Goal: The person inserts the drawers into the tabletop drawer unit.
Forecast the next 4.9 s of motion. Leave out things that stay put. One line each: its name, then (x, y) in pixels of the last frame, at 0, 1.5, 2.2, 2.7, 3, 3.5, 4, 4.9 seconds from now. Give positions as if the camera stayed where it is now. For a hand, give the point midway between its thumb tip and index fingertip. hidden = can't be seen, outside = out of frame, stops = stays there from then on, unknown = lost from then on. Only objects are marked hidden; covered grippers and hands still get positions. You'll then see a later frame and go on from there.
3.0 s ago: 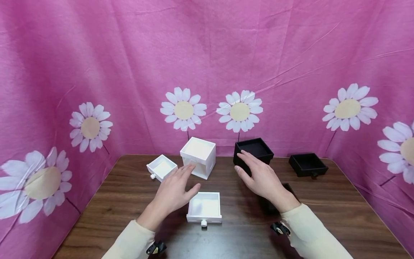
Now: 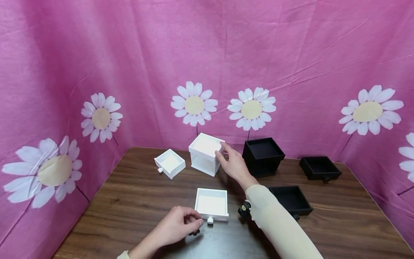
white drawer with knob: (212, 204) (212, 204) (210, 203) (208, 202) (207, 202) (203, 196) (200, 188) (197, 179)
left hand: (206, 226) (216, 228) (211, 223) (205, 218) (204, 216) (200, 210) (197, 202) (195, 191)

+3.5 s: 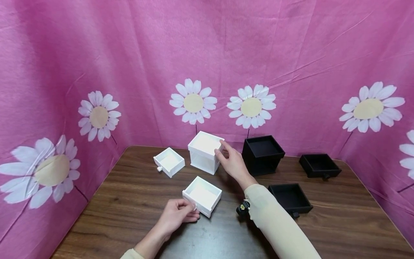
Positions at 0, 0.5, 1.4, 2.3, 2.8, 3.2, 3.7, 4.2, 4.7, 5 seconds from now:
white drawer with knob: (202, 195) (199, 187) (196, 177) (197, 172) (197, 171) (198, 169) (199, 168) (201, 166) stops
left hand: (200, 209) (197, 201) (195, 189) (196, 184) (196, 182) (197, 181) (198, 178) (201, 176) (201, 174) (202, 173)

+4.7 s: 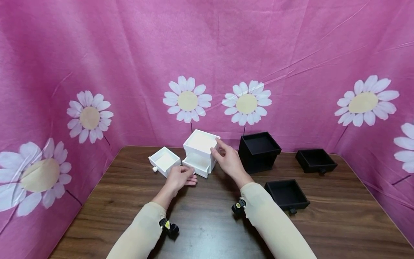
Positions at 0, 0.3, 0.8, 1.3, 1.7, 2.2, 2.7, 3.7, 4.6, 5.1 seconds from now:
left hand: (198, 173) (199, 172) (199, 170) (201, 169) (201, 168) (201, 167) (200, 172) (189, 177) (174, 179) (165, 178)

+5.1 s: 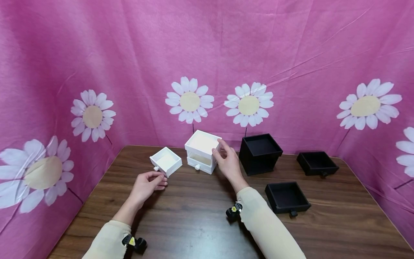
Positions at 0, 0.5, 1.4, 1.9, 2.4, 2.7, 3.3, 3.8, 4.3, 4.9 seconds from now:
white drawer with knob: (166, 161) (166, 161) (166, 161) (166, 162) (166, 162) (165, 163) (164, 164) (166, 166) (171, 168) (176, 168)
left hand: (167, 177) (158, 175) (159, 170) (161, 170) (161, 172) (161, 172) (160, 173) (162, 176) (167, 179) (173, 179)

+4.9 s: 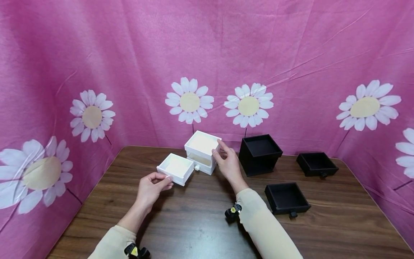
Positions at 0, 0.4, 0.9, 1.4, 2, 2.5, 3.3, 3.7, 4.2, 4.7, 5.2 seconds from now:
white drawer with knob: (176, 168) (180, 168) (186, 167) (190, 166) (193, 165) (193, 165) (195, 163) (196, 162) (197, 160) stops
left hand: (173, 179) (177, 179) (184, 179) (189, 179) (191, 177) (192, 176) (194, 175) (194, 172) (196, 169) (198, 166) (199, 164)

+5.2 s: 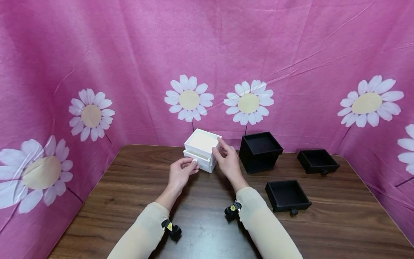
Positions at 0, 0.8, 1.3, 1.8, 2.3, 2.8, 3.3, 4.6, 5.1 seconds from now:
left hand: (199, 162) (201, 160) (201, 159) (194, 163) (192, 168) (193, 172) (196, 174) (220, 173) (229, 169)

